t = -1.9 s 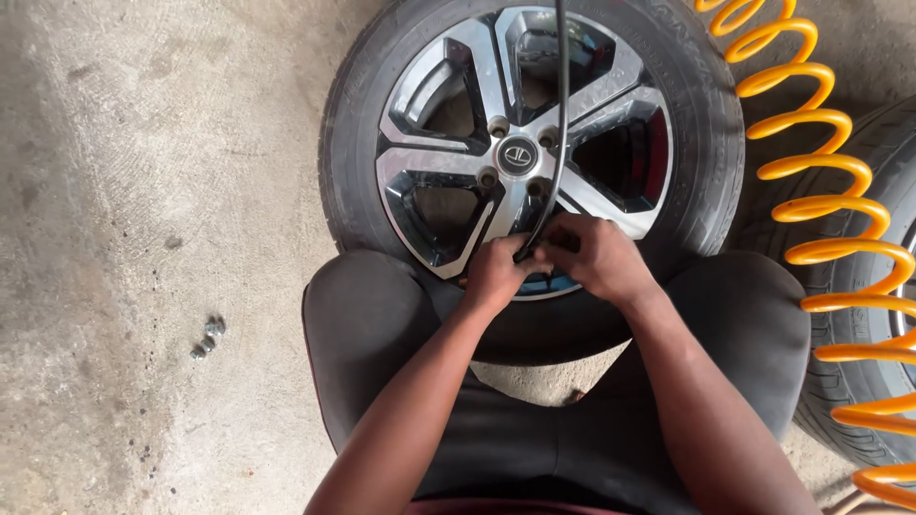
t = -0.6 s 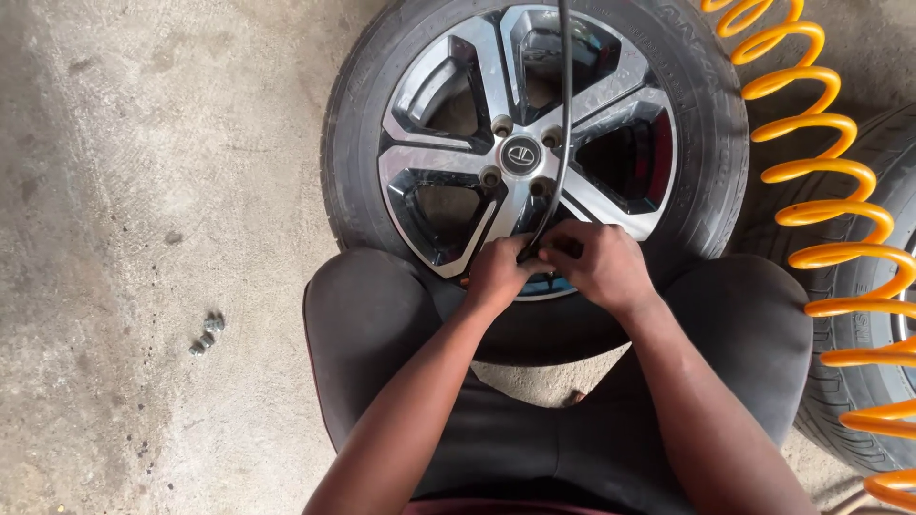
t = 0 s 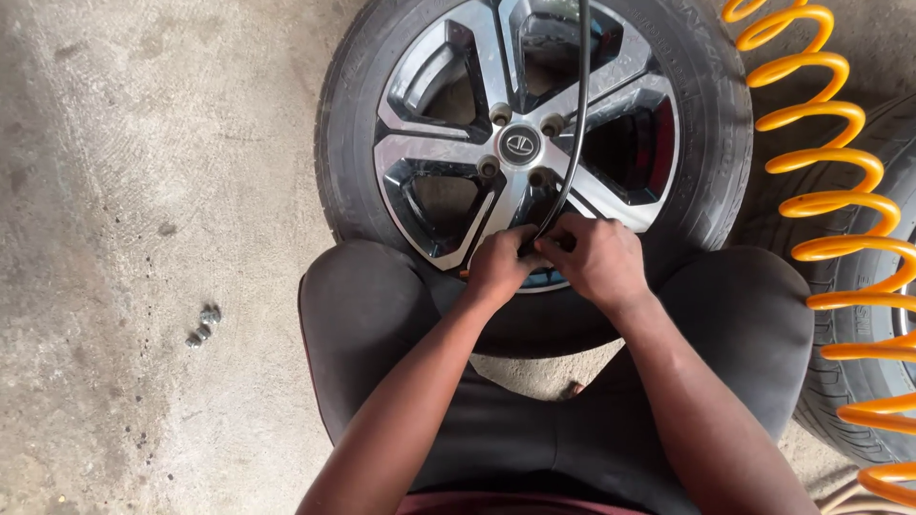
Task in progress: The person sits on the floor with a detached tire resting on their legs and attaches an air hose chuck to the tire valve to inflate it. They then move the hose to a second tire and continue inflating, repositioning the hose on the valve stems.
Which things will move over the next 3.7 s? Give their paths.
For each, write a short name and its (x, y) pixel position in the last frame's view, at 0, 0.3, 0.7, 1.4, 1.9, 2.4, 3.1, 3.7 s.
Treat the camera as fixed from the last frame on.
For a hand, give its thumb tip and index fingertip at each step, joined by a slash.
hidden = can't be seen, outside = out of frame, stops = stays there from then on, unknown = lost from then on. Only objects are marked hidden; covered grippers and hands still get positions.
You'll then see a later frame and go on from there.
black air hose with chuck: (582, 114) (582, 120) (578, 114) (506, 118) (563, 124) (525, 126) (520, 74) (517, 52)
left hand: (553, 259)/(542, 239) (549, 256)/(543, 240) (546, 249)/(544, 237) (540, 241)/(520, 177) (554, 261)/(554, 247) (557, 266)/(550, 257) (561, 279)/(551, 262) (562, 269)/(556, 262)
right hand: (538, 246)/(553, 243) (538, 249)/(555, 245) (536, 245)/(556, 248) (575, 198)/(562, 188) (549, 201)/(566, 208) (531, 213)/(552, 219) (537, 219)/(547, 211) (539, 213)/(553, 214)

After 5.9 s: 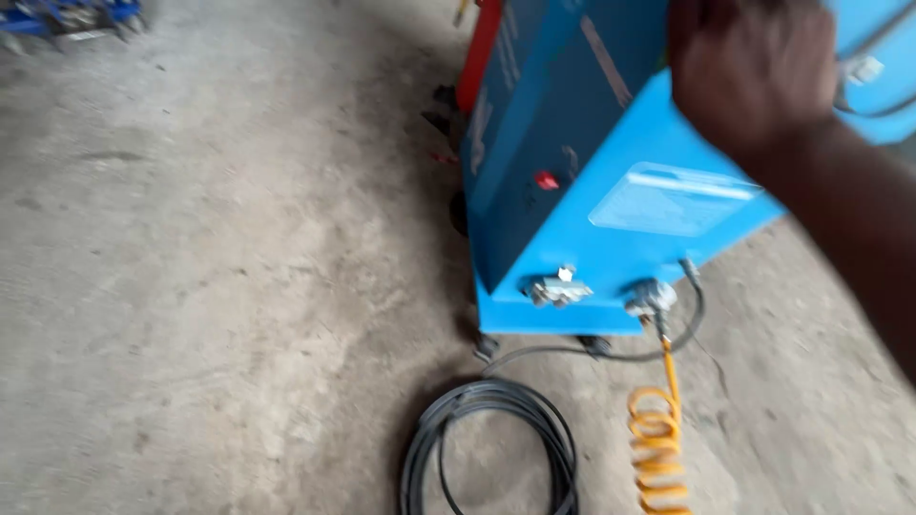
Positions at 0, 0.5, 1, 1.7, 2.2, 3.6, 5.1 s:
black air hose with chuck: (487, 389) (487, 389) (487, 389) (487, 389) outside outside outside

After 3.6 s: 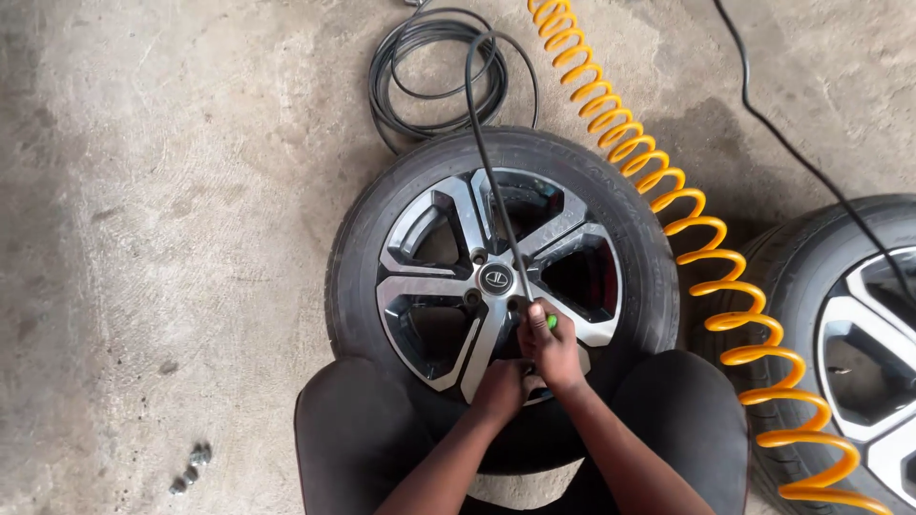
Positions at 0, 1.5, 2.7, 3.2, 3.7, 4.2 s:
black air hose with chuck: (490, 179) (509, 178) (509, 207) (516, 212) (503, 215) (507, 216)
left hand: (546, 379)/(538, 367) (544, 377)/(536, 366) (530, 370)/(529, 364) (523, 365)/(521, 362) (530, 358)/(521, 356) (532, 359)/(520, 355)
right hand: (535, 304)/(532, 331) (541, 295)/(529, 317) stops

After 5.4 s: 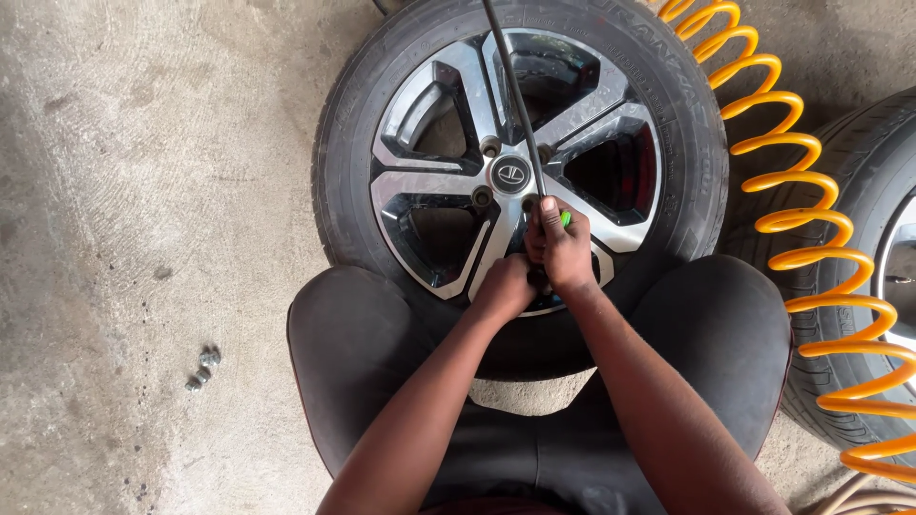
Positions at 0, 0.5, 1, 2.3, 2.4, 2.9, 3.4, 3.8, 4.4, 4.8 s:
black air hose with chuck: (517, 100) (505, 60) (496, 46) (501, 51) (502, 53) (510, 44) (513, 52) (522, 51) (530, 69) (531, 69)
right hand: (549, 196)/(539, 229) (547, 203)/(538, 230) (550, 208)/(538, 238) (550, 208)/(540, 240) (550, 209)/(540, 240) (554, 203)/(541, 236) (556, 203)/(545, 237) (562, 198)/(549, 229) stops

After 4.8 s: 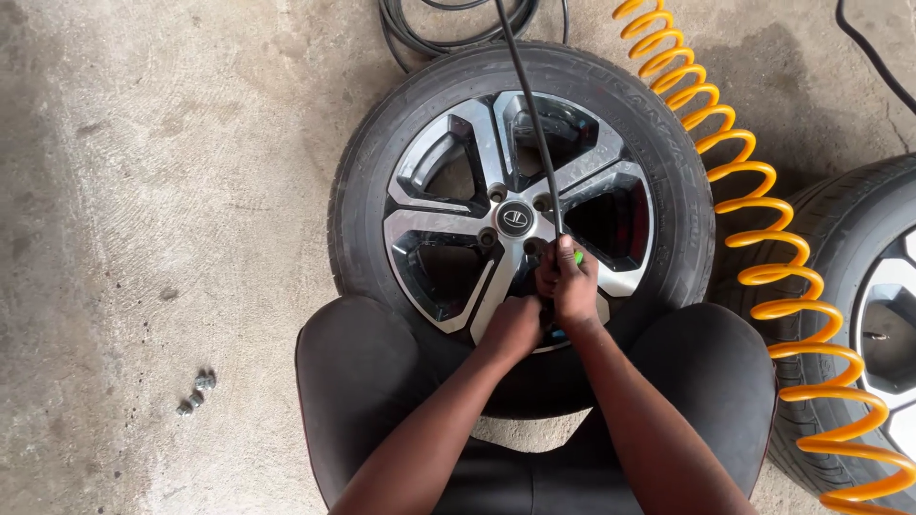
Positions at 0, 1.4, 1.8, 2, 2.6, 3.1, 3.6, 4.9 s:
black air hose with chuck: (535, 123) (518, 126) (511, 125) (501, 135) (512, 162) (514, 168) (525, 173) (526, 187)
green-handled valve tool: (578, 257) (566, 256) (562, 255) (561, 250) (561, 264) stops
left hand: (534, 317)/(531, 317) (532, 315)/(527, 314) (531, 314)/(527, 313) (552, 311)/(547, 308) (549, 306)/(545, 302) (550, 304)/(545, 298) (550, 317)/(550, 299) (550, 315)/(546, 310)
right hand: (568, 236)/(556, 264) (555, 236)/(543, 265) (548, 234)/(537, 265) (539, 246)/(543, 242) (540, 278)/(544, 275) (535, 284)/(536, 278) stops

